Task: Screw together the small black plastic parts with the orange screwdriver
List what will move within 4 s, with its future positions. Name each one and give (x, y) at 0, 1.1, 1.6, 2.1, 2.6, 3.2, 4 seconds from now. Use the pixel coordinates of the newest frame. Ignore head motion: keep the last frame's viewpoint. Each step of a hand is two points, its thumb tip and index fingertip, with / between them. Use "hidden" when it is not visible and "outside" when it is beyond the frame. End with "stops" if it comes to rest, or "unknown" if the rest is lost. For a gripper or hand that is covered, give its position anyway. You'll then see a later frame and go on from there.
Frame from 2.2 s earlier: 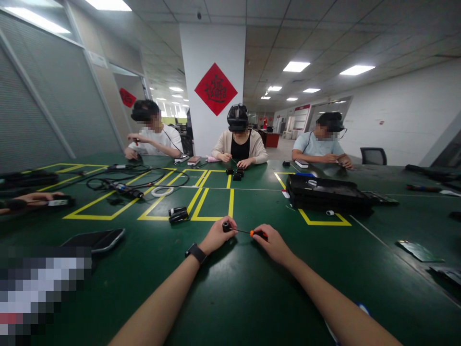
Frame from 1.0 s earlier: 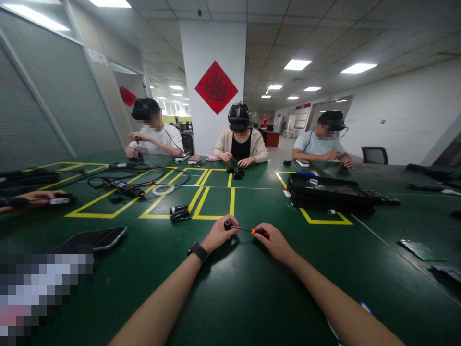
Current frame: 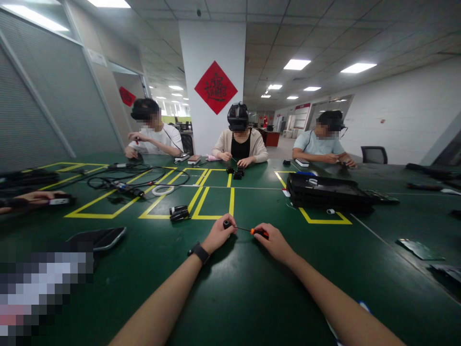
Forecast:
orange and black screwdriver: (254, 231) (258, 230) (255, 237) (255, 233) (256, 236) (256, 241) (256, 241)
small black plastic part: (227, 224) (229, 224) (233, 225) (231, 227) (245, 233) (265, 226) (326, 222)
left hand: (235, 229)/(236, 226) (237, 231)/(230, 220) (242, 231)/(236, 226) (228, 227)/(231, 225) (241, 238)/(248, 224) (225, 257)/(223, 247) (223, 256)/(218, 250)
right hand: (257, 235)/(254, 232) (259, 235)/(261, 234) (252, 237)/(253, 232) (258, 236)/(255, 234) (245, 242)/(242, 229) (263, 225)/(264, 225) (323, 223)/(326, 220)

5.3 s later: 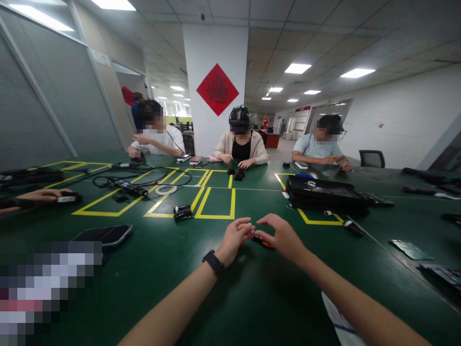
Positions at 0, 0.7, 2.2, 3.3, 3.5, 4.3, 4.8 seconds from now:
right hand: (260, 232)/(260, 225) (256, 221)/(251, 224) (362, 230)/(363, 230) (360, 228)/(361, 229) (361, 227)/(362, 228) (359, 230)/(361, 230) (369, 229)/(366, 227)

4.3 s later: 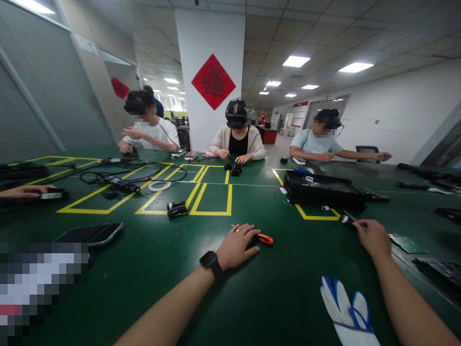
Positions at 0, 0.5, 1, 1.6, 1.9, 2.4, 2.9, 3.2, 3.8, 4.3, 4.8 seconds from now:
right hand: (356, 224)/(357, 225) (366, 223)/(362, 221) (359, 237)/(360, 236) (337, 223)/(339, 230) (266, 231)/(265, 234) (257, 235)/(258, 235) (262, 228)/(258, 231) (336, 214)/(334, 212) (363, 225)/(362, 224) (363, 222)/(360, 218) (356, 221)/(355, 220)

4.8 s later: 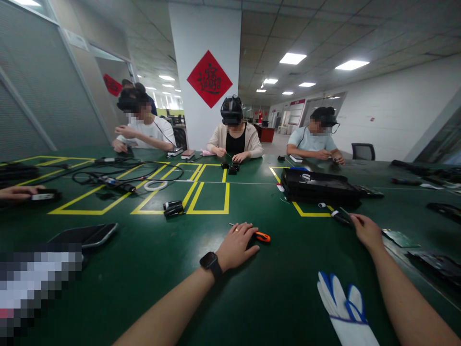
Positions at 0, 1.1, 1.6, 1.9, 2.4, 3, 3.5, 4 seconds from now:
orange and black screwdriver: (255, 235) (255, 235) (255, 235) (248, 229) (249, 219) (261, 213) (253, 222) (243, 225)
small black plastic part: (174, 211) hidden (178, 209) (200, 213) (234, 223) (245, 218) (225, 222) (218, 220)
left hand: (259, 247)/(259, 229) (201, 207)/(194, 200) (185, 211)/(175, 206) (206, 216)/(201, 210) (236, 229)/(236, 221) (237, 216)/(242, 215) (224, 211)/(229, 212) (216, 206)/(225, 212)
right hand: (351, 217)/(350, 216) (362, 216)/(365, 216) (266, 237)/(262, 229) (249, 233)/(250, 230) (241, 230)/(243, 219) (245, 225)/(255, 226) (252, 217)/(249, 230) (244, 228)/(240, 228)

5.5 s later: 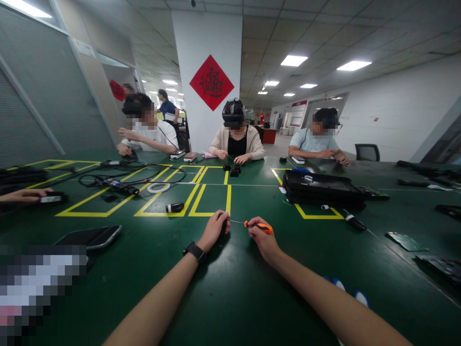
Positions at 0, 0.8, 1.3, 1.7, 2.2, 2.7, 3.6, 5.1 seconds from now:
right hand: (251, 226)/(250, 225) (249, 230)/(245, 227) (249, 229)/(245, 226) (253, 224)/(246, 224) (256, 221)/(247, 223) (258, 219)/(250, 219) (254, 223)/(249, 221) (250, 229)/(247, 223)

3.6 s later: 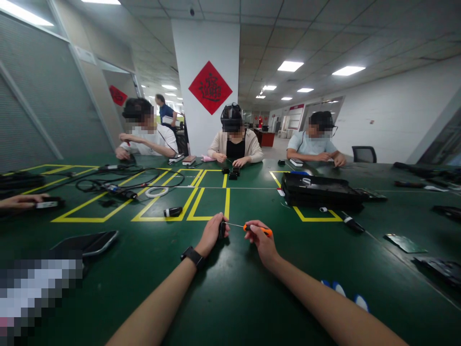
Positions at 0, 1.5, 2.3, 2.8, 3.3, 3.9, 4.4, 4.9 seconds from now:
left hand: (221, 215)/(228, 221) (227, 219)/(225, 220) (233, 224)/(227, 228) (234, 227)/(229, 228) (235, 230)/(230, 229) (235, 230)/(229, 228) (224, 214)/(230, 225) (222, 213)/(229, 225)
right hand: (252, 226)/(248, 225) (248, 233)/(245, 227) stops

